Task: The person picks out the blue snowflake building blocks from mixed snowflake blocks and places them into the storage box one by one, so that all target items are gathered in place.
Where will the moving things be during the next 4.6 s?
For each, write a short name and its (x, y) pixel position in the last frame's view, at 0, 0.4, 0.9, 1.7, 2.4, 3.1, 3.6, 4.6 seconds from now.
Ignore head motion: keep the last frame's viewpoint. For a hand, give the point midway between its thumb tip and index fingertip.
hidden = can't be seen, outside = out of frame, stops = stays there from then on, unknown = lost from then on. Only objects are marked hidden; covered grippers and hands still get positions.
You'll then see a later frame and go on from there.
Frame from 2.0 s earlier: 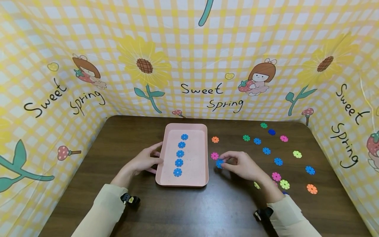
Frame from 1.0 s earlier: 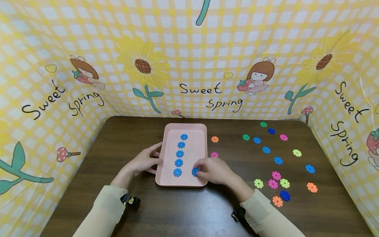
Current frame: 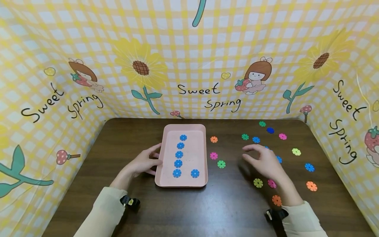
blue snowflake block: (280, 159) (278, 159) (277, 158) (278, 159) (278, 157) (252, 152) (219, 152) (195, 162)
right hand: (235, 152) (260, 149) (268, 156) (268, 159) (266, 157) (243, 151) (210, 152) (188, 161)

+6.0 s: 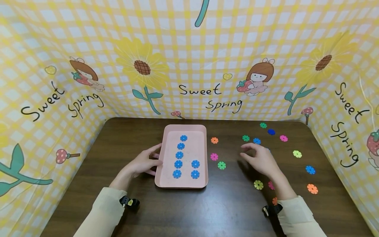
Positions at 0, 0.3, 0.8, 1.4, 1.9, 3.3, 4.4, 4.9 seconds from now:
blue snowflake block: (268, 149) (268, 149) (266, 150) (266, 151) (267, 151) (238, 149) (197, 152) (195, 155)
right hand: (234, 151) (246, 148) (256, 147) (257, 150) (258, 151) (230, 148) (189, 151) (188, 152)

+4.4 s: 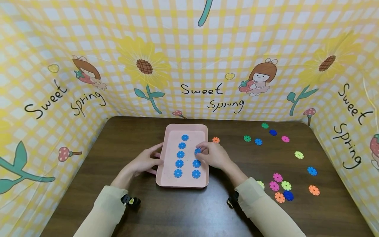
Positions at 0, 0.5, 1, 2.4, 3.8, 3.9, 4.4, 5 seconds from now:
blue snowflake block: (312, 171) (312, 171) (312, 171) hidden (312, 171) (311, 171) (295, 162) (257, 151)
right hand: (190, 151) (190, 151) (200, 146) (293, 157) (304, 167) (303, 166) (286, 159) (248, 150)

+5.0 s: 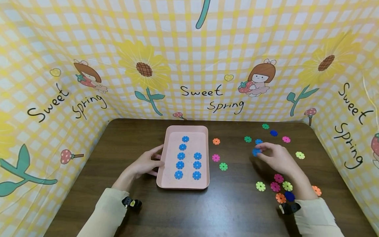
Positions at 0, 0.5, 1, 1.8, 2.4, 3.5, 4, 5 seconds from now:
blue snowflake block: (257, 152) (222, 145) (202, 144) (197, 147) stops
right hand: (248, 150) (214, 144) (196, 143) (190, 145) (201, 135) (247, 134) (251, 138) (252, 142)

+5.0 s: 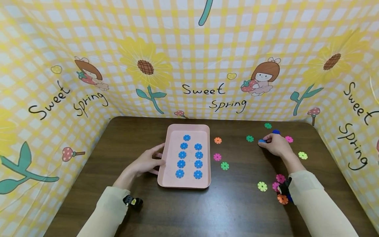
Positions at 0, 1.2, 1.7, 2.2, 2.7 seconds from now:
blue snowflake block: (262, 142) (248, 138) (226, 136) (208, 136) hidden
right hand: (254, 142) (238, 137) (217, 135) (200, 135) unknown

